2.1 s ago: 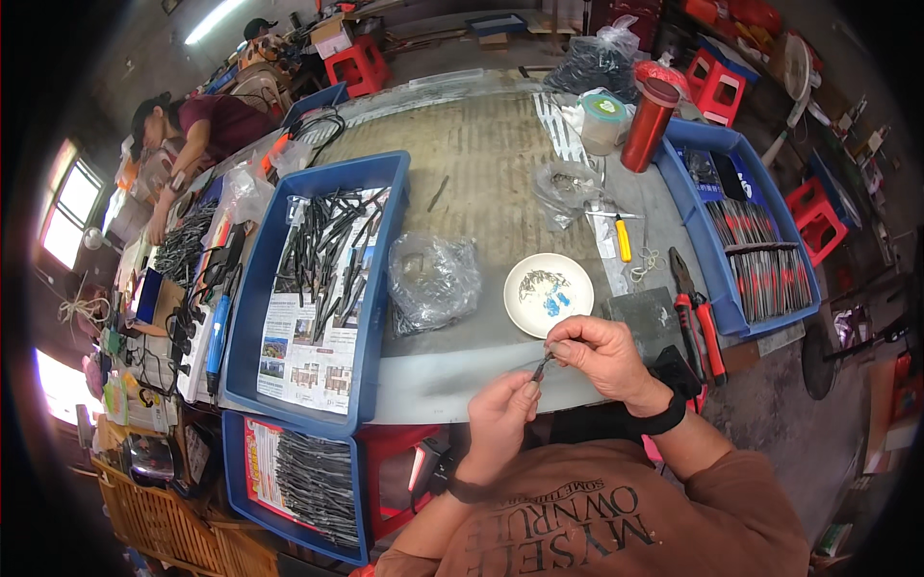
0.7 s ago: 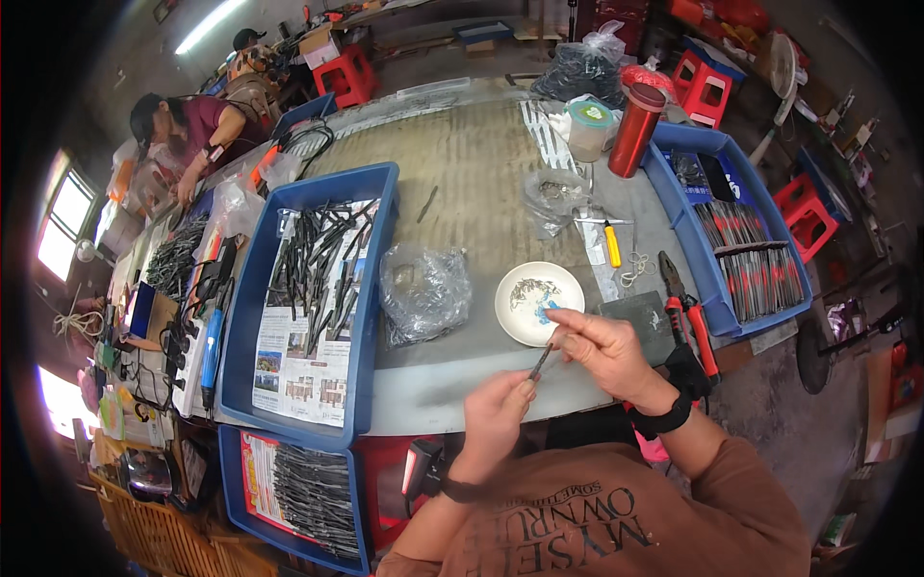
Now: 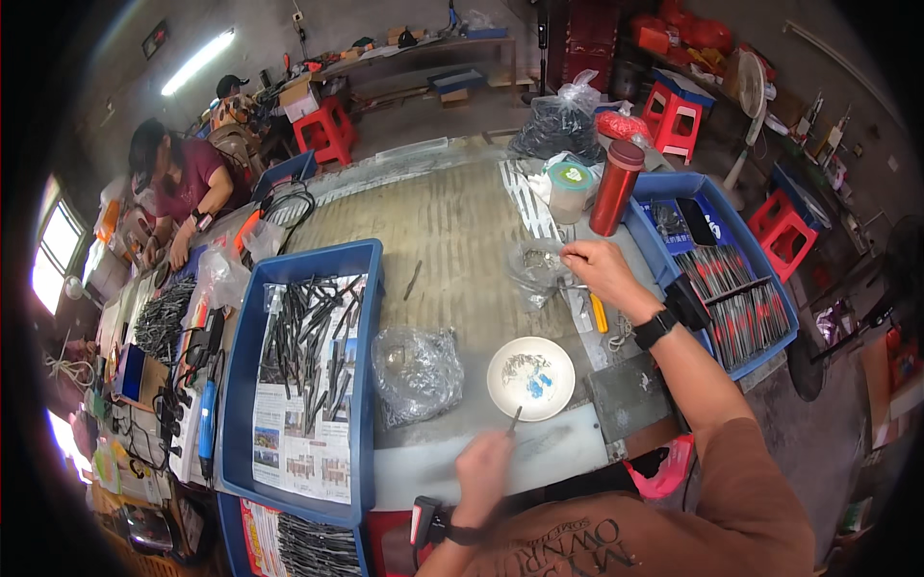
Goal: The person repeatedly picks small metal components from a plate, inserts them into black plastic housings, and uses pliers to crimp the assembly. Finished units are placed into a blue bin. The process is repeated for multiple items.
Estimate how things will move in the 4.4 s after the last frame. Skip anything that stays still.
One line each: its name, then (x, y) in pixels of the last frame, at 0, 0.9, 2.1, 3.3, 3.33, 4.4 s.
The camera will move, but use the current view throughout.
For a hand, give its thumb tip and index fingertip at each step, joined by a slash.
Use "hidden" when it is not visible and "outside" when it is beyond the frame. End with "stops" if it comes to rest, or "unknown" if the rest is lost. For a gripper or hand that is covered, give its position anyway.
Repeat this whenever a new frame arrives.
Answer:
slim black plastic housing: (514, 423) (520, 432) (514, 426) (525, 422) (526, 422) (540, 422)
left hand: (505, 440)/(507, 434) (511, 448)/(514, 444) (507, 443)/(509, 439) (524, 443)/(521, 426) (525, 443)/(522, 426) (537, 447)/(536, 426)
right hand: (567, 260)/(565, 255) (547, 261)/(547, 261) (569, 322)/(567, 322) (547, 423)/(542, 417) (546, 423)/(542, 417) (548, 428)/(539, 429)

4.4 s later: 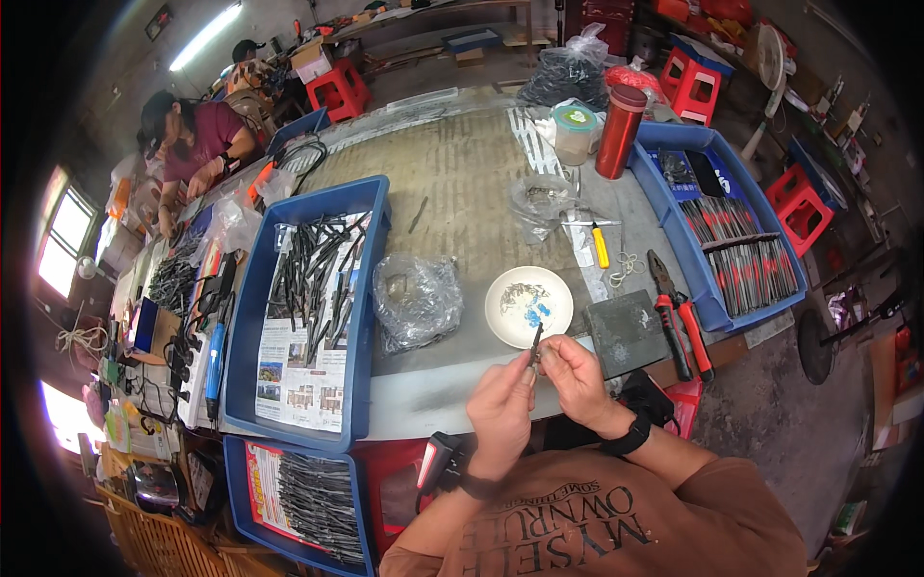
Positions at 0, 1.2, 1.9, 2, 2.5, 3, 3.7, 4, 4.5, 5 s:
slim black plastic housing: (534, 348) (534, 349) (529, 348) (534, 347) (538, 345) (553, 348) (554, 351) (551, 353) (526, 388) (529, 381)
right hand: (542, 355)/(534, 356) (533, 355)/(535, 346) (539, 348)/(544, 344) (535, 358)/(542, 356) (541, 355)/(547, 358) (548, 354)/(555, 356) (552, 360)/(560, 361) (550, 362)/(557, 361) (575, 356)/(575, 354) (603, 344)/(606, 347)

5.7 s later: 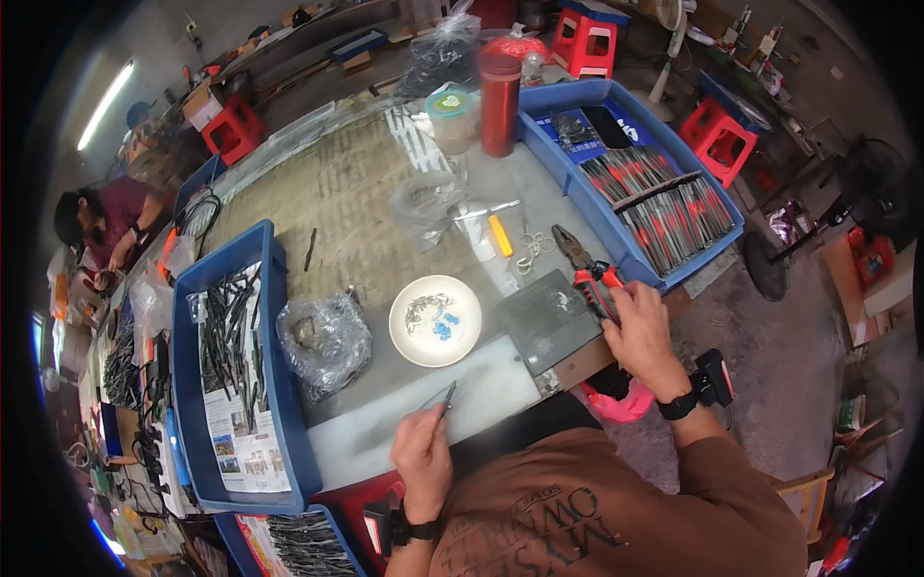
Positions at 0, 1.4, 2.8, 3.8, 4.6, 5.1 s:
slim black plastic housing: (448, 398) (540, 290) (547, 297) (525, 298) (381, 384) (223, 523)
red and black handled pliers: (592, 278) (594, 294) (603, 286) (606, 273) (587, 261) (575, 257)
left hand: (440, 421)/(439, 406) (541, 307)/(534, 297) (548, 308)/(544, 297) (524, 313)/(521, 305) (393, 403)/(385, 390) (232, 524)/(231, 517)
right hand: (612, 322)/(617, 289) (632, 365)/(633, 291) (657, 354)/(654, 280) (623, 324)/(637, 274) (617, 300)/(616, 269) (598, 286)/(591, 272)

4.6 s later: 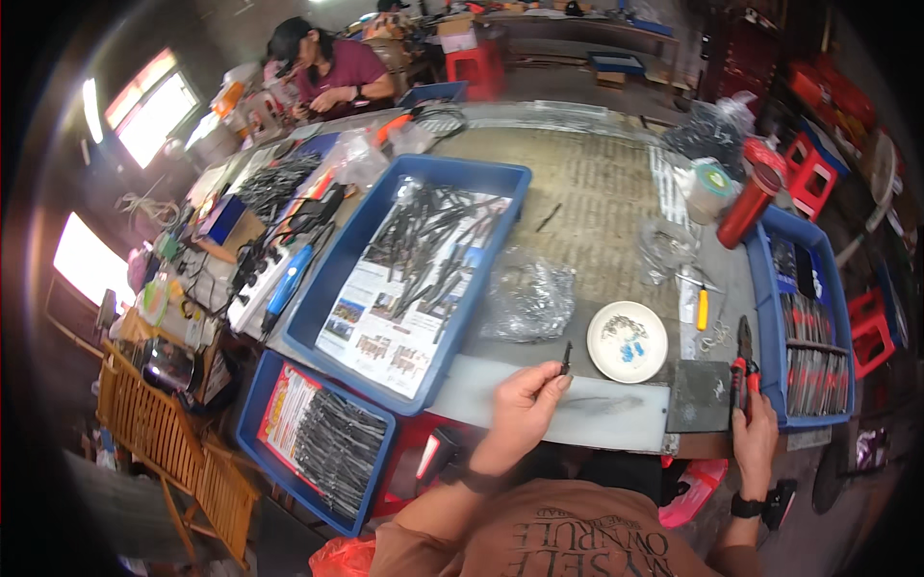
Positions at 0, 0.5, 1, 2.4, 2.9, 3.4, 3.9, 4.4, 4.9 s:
slim black plastic housing: (564, 361) (302, 369) (294, 432) hidden hidden hidden hidden hidden hidden
slim black plastic housing: hidden hidden hidden (396, 271) (393, 272) (391, 276) (567, 373) (591, 398) (590, 399)
left hand: (563, 382)/(563, 367) (313, 376)/(315, 370) (302, 436)/(305, 443) (413, 302)/(411, 302) (403, 302)/(402, 302) (403, 305)/(400, 303) (543, 382)/(541, 377) (585, 394)/(580, 382) (588, 389)/(594, 386)
right hand: (743, 414)/(757, 390) (744, 393)/(744, 380) (713, 379)/(710, 371) (715, 413)/(713, 409) (707, 414)/(705, 408) (691, 411)/(689, 407) (638, 405)/(639, 378) (619, 415)/(622, 407) (608, 424)/(611, 416)

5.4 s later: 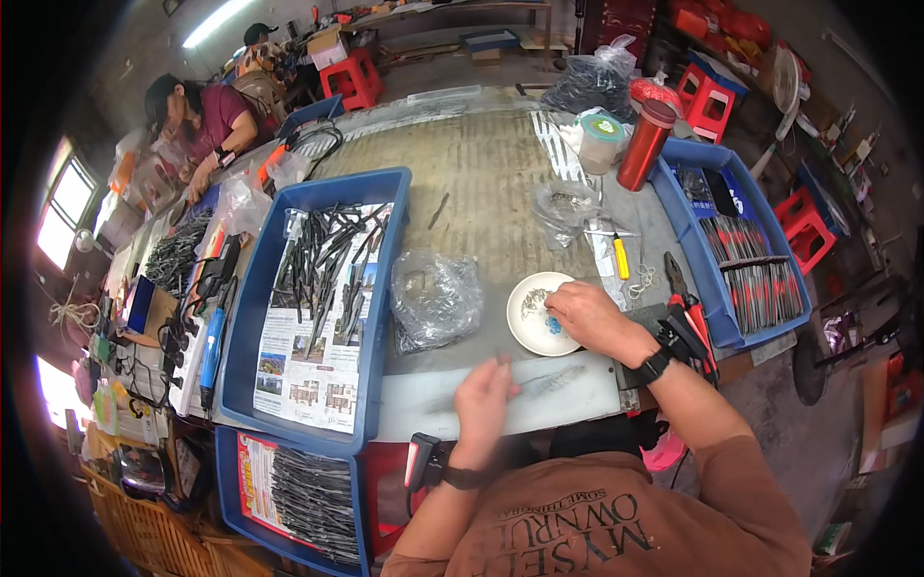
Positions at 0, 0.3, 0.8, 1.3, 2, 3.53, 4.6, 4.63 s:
slim black plastic housing: (502, 364) (505, 363) (506, 362) (524, 364) (536, 371) (541, 375) stops
left hand: (506, 366)/(511, 359) (509, 371)/(513, 360) (512, 371)/(514, 361) (525, 374)/(526, 366) (538, 383)/(540, 377) (543, 388)/(544, 382) stops
right hand: (559, 313)/(556, 311) (551, 311)/(547, 310) (544, 306)/(543, 304) (549, 346)/(552, 350) (551, 370)/(549, 366) (552, 363)/(551, 363) (553, 357)/(556, 358) (555, 354)/(559, 355)

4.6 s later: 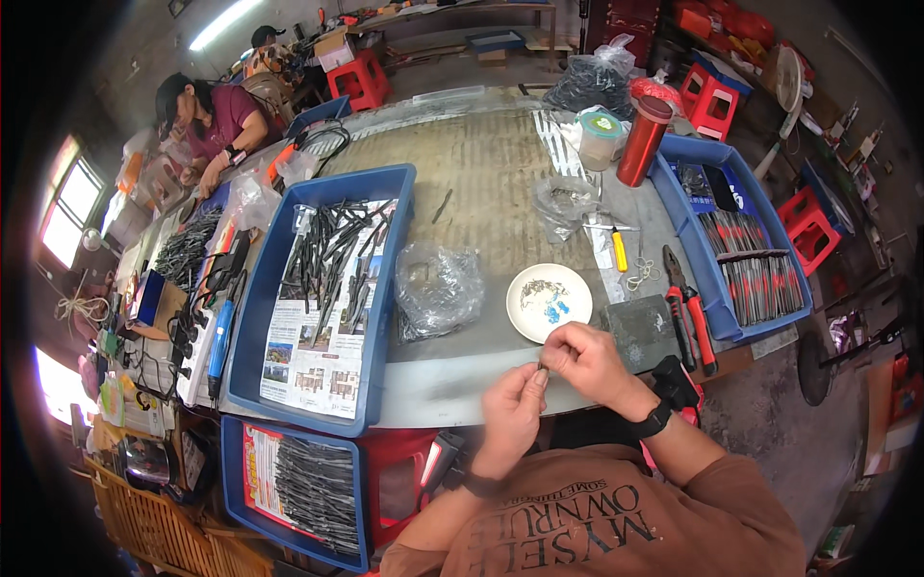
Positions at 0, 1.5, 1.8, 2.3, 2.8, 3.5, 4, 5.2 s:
slim black plastic housing: (540, 366) (540, 359) (542, 363) (515, 351) (504, 354) (509, 357) stops
left hand: (542, 373)/(546, 368) (542, 373)/(547, 366) (542, 372)/(545, 368) (517, 363)/(523, 361) (505, 364)/(509, 358) (507, 367)/(510, 362) (508, 368)/(513, 363) (517, 365)/(522, 360)
right hand: (552, 341)/(556, 343) (553, 335)/(559, 333) (546, 351)/(554, 346) (568, 316)/(574, 316) (513, 293)/(516, 283) (439, 274)/(438, 271) (437, 268)/(436, 262) (537, 363)/(534, 355)

